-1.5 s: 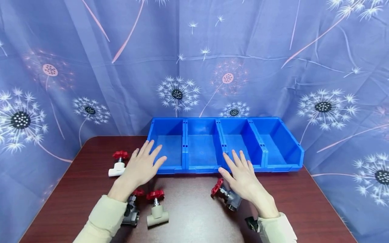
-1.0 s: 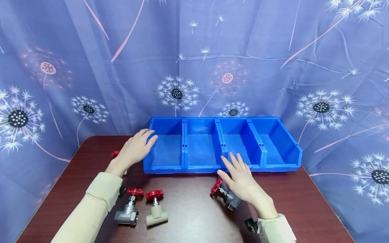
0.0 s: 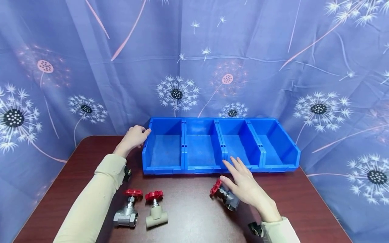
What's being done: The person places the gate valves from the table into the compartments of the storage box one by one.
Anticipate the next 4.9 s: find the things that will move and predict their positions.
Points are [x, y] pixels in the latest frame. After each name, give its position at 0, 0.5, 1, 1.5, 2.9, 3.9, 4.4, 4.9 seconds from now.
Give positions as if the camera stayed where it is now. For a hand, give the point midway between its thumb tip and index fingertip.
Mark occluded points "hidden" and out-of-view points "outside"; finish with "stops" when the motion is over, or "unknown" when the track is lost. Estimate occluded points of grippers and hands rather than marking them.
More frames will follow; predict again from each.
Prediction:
silver metal gate valve with red handwheel: [227, 196] [227, 196] [227, 196] [227, 196] [224, 193] [236, 186] [265, 158] [277, 139]
right hand: [223, 169] [226, 174] [228, 178] [228, 187] [225, 198] [237, 190] [267, 162] [275, 143]

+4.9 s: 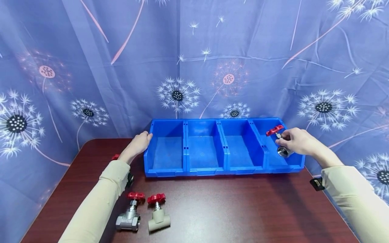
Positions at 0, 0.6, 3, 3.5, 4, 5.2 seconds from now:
silver metal gate valve with red handwheel: [280, 140] [275, 139] [270, 146] [270, 147] [270, 147] hidden
right hand: [279, 143] [276, 142] [271, 148] unknown

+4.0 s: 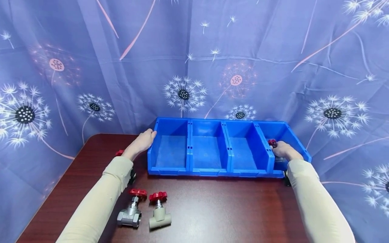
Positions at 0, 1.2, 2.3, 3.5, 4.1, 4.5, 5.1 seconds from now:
beige plastic gate valve with red handwheel: [159, 213] [159, 213] [159, 213] [159, 210] [159, 211] [161, 210] [170, 206]
right hand: [273, 149] [251, 140] [182, 195] [162, 215] [161, 218] [163, 216] [173, 211]

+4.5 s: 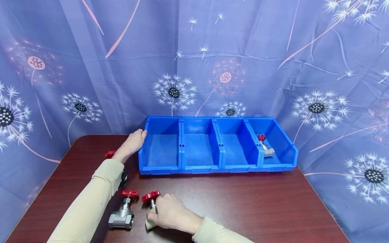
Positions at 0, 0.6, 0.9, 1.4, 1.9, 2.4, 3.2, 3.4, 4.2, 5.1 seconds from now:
beige plastic gate valve with red handwheel: [154, 210] [163, 205] [174, 192] [200, 174] [224, 158] [233, 155] [238, 147] [236, 145] [230, 146] [230, 147]
right hand: [156, 216] [166, 210] [177, 197] [202, 178] [226, 162] [235, 158] [240, 150] [238, 148] [232, 148] [231, 147]

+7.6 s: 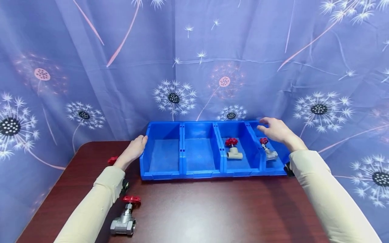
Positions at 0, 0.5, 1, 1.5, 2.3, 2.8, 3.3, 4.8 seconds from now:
left hand: [148, 138] [148, 138] [149, 139] [148, 139] [148, 140] [143, 145] [137, 165] [129, 211]
right hand: [260, 124] [276, 129] [288, 132] [289, 136] [290, 138] stops

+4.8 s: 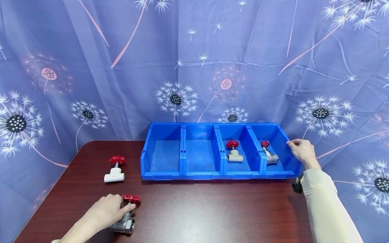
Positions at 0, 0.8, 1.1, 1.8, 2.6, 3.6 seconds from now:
silver metal gate valve with red handwheel: [125, 217] [126, 217] [126, 218] [127, 215] [151, 182] [194, 151]
left hand: [129, 210] [129, 212] [127, 212] [128, 209] [152, 177] [194, 147]

